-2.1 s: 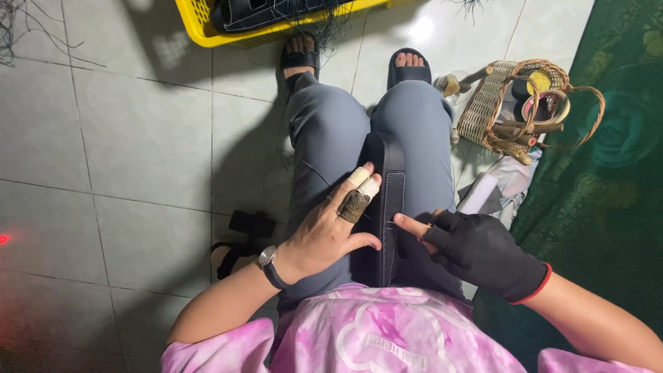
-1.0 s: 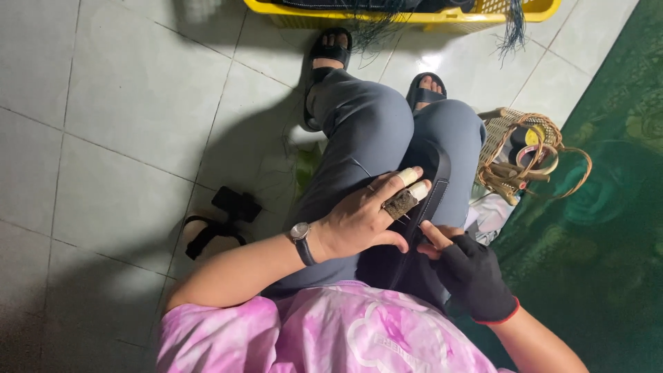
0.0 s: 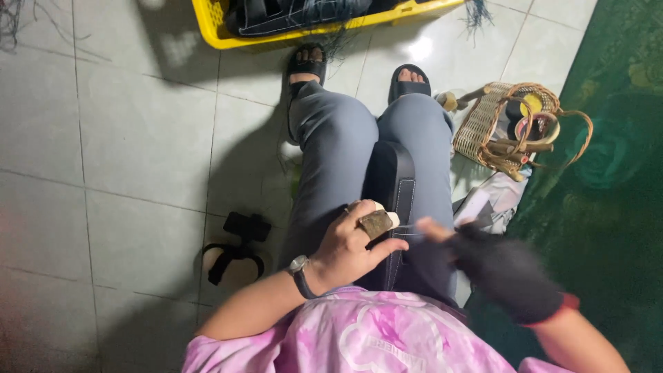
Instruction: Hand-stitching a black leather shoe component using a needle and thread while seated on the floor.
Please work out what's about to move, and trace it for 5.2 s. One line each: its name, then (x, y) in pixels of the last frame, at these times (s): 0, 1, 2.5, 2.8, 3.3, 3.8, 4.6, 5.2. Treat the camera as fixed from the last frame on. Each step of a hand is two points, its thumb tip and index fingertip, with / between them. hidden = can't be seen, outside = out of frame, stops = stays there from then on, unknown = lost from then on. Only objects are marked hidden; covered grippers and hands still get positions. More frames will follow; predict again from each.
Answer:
steel needle with thread: hidden hidden (380, 204) (381, 207) (381, 211) (381, 214) (404, 219) (416, 208)
steel needle with thread: (406, 227) hidden (401, 211) (401, 213) (399, 219) (397, 225) hidden hidden
left hand: (404, 245)/(392, 226) (391, 247)/(368, 213) (395, 242)/(398, 166) (395, 239)/(398, 172) (388, 238)/(388, 193) (374, 225)/(376, 216) (403, 236)/(390, 238) (413, 236)/(393, 240)
right hand: (455, 266)/(425, 224) (532, 224)/(535, 195) (434, 243)/(408, 207) (433, 246)/(412, 205) (414, 249)/(408, 217) (406, 243)/(400, 217) (432, 245)/(418, 220) (437, 231)/(428, 209)

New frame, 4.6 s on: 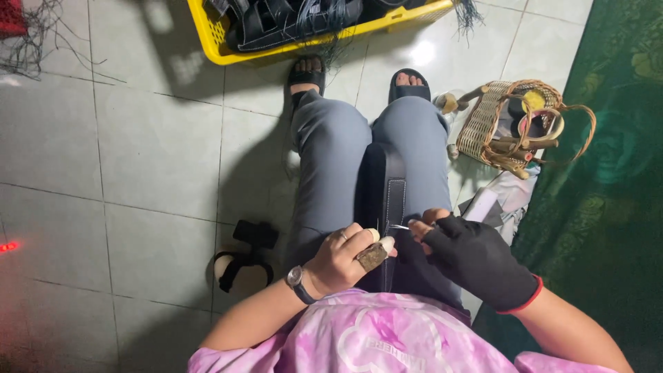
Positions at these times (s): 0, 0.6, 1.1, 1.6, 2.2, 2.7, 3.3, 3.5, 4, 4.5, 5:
steel needle with thread: (400, 227) (410, 216) hidden hidden (418, 253) (405, 234) (389, 217) (389, 218) (379, 222) hidden hidden
steel needle with thread: hidden hidden hidden hidden hidden hidden hidden hidden (367, 229) (368, 221) (386, 221)
left hand: (394, 246)/(382, 248) (404, 245)/(385, 250) (393, 244)/(392, 240) (392, 256)/(378, 232) (352, 219)/(367, 213) (317, 139)/(318, 144) (385, 240)/(378, 181) (383, 242)/(377, 185) (373, 241)/(362, 201) (359, 234)/(358, 220) (362, 248)/(380, 228)
right hand: (429, 252)/(413, 227) (432, 238)/(422, 216) (506, 226)/(499, 209) (560, 191)/(586, 187) (424, 264)/(407, 243) (423, 251)/(408, 222) (425, 244)/(398, 211) (432, 248)/(399, 210) (399, 252)/(399, 223) (401, 248)/(392, 219) (445, 275)/(409, 242)

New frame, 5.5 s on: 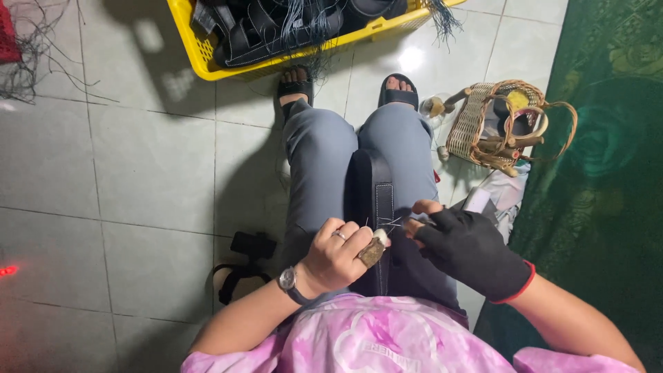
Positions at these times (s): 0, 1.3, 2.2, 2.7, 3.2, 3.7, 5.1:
black leather sandal with white stitching: (372, 220) (374, 223) (373, 225) (371, 226) (372, 231) (368, 234) (366, 234)
steel needle with thread: (392, 224) hidden (386, 222) (377, 219) hidden hidden (379, 227)
left hand: (382, 237)/(372, 244) (368, 241)/(355, 236) (319, 190)/(315, 163) (367, 241)/(360, 187) (370, 251)/(361, 198) (366, 246)/(360, 199) (351, 243)/(344, 209)
right hand: (421, 246)/(409, 228) (418, 242)/(405, 197) (416, 244)/(393, 211) (422, 242)/(386, 211) (428, 253)/(384, 218) (395, 243)/(380, 218) (400, 246)/(382, 217)

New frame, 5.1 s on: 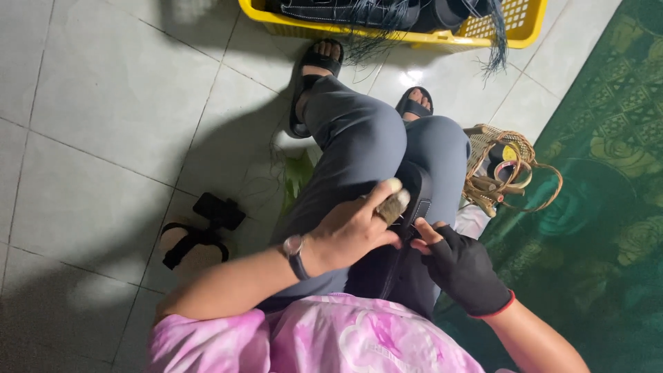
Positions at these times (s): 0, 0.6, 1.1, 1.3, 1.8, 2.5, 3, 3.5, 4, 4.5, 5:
black leather sandal with white stitching: (399, 230) (405, 224) (424, 219) (426, 217) (427, 216) (434, 228) (426, 229) (423, 222) (438, 217) (438, 217) (427, 213)
steel needle with thread: hidden (407, 213) (418, 254) (455, 227) (453, 221) (454, 226) (459, 237) (448, 242) (438, 246) (438, 228) (429, 203)
left hand: (391, 236)/(400, 200) (391, 226)/(395, 210) (398, 242)/(415, 226) (427, 236)/(429, 227) (432, 230)/(449, 227) (455, 235)/(437, 225) (421, 239)/(431, 227) (418, 238)/(407, 195) (429, 189)/(435, 184) (439, 100)/(438, 132) (429, 225)/(435, 172)
right hand: (423, 250)/(421, 218) (426, 245)/(427, 212) (452, 275)/(434, 241) (470, 253)/(471, 229) (458, 244)/(457, 228) (449, 239)/(445, 232) (457, 254)/(459, 243) (630, 287)/(634, 286) (440, 249)/(432, 225) (439, 236)/(434, 223) (455, 230)/(442, 200)

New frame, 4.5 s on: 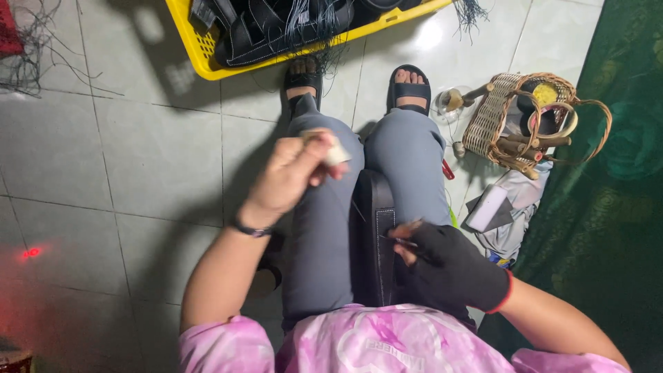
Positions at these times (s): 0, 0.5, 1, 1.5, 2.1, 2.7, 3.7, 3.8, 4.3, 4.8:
black leather sandal with white stitching: (375, 238) (371, 233) (370, 238) (371, 240) (359, 245) (364, 233) (373, 235) stops
steel needle with thread: (400, 240) (380, 219) (380, 221) (372, 221) (389, 227) hidden (366, 216) (365, 215) (362, 214) (360, 213)
steel needle with thread: hidden hidden hidden (350, 242) (357, 233) (394, 229) (418, 245) (419, 246) (387, 232) (383, 218)
left hand: (326, 135)/(344, 159) (380, 243)/(365, 192) (374, 247)/(367, 202) (344, 251)/(334, 252) (350, 240)/(351, 220) (378, 237)/(366, 244) (334, 224)/(360, 213) (330, 189)/(364, 180) (290, 60)/(324, 92) (376, 237)/(362, 196)
right hand: (402, 248)/(395, 235) (416, 240)/(391, 214) (428, 243)/(387, 212) (399, 247)/(391, 221) (436, 259)/(404, 224) (419, 246)/(407, 227) (417, 251)/(403, 232) (417, 247)/(402, 237) (404, 246)/(397, 236) (416, 238)/(389, 210)

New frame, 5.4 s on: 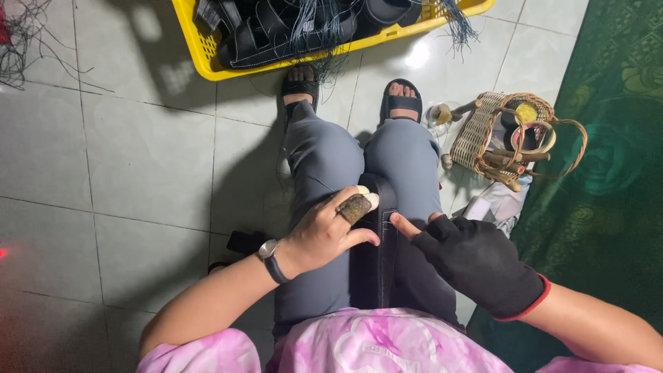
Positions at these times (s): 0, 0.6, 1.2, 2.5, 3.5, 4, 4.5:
steel needle with thread: (386, 221) (383, 219) (390, 229) hidden (410, 217) (390, 211) (387, 215)
left hand: (383, 239)/(373, 203) (358, 246)/(352, 239) (363, 235)/(370, 213) (377, 244)/(335, 240) (308, 115)/(306, 134) (387, 246)/(383, 185) (386, 246)/(382, 190)
right hand: (428, 246)/(393, 213) (410, 242)/(406, 217) (436, 254)/(402, 219) (561, 203)/(559, 173) (424, 243)/(411, 213) (427, 236)/(398, 204) (428, 245)/(395, 208)

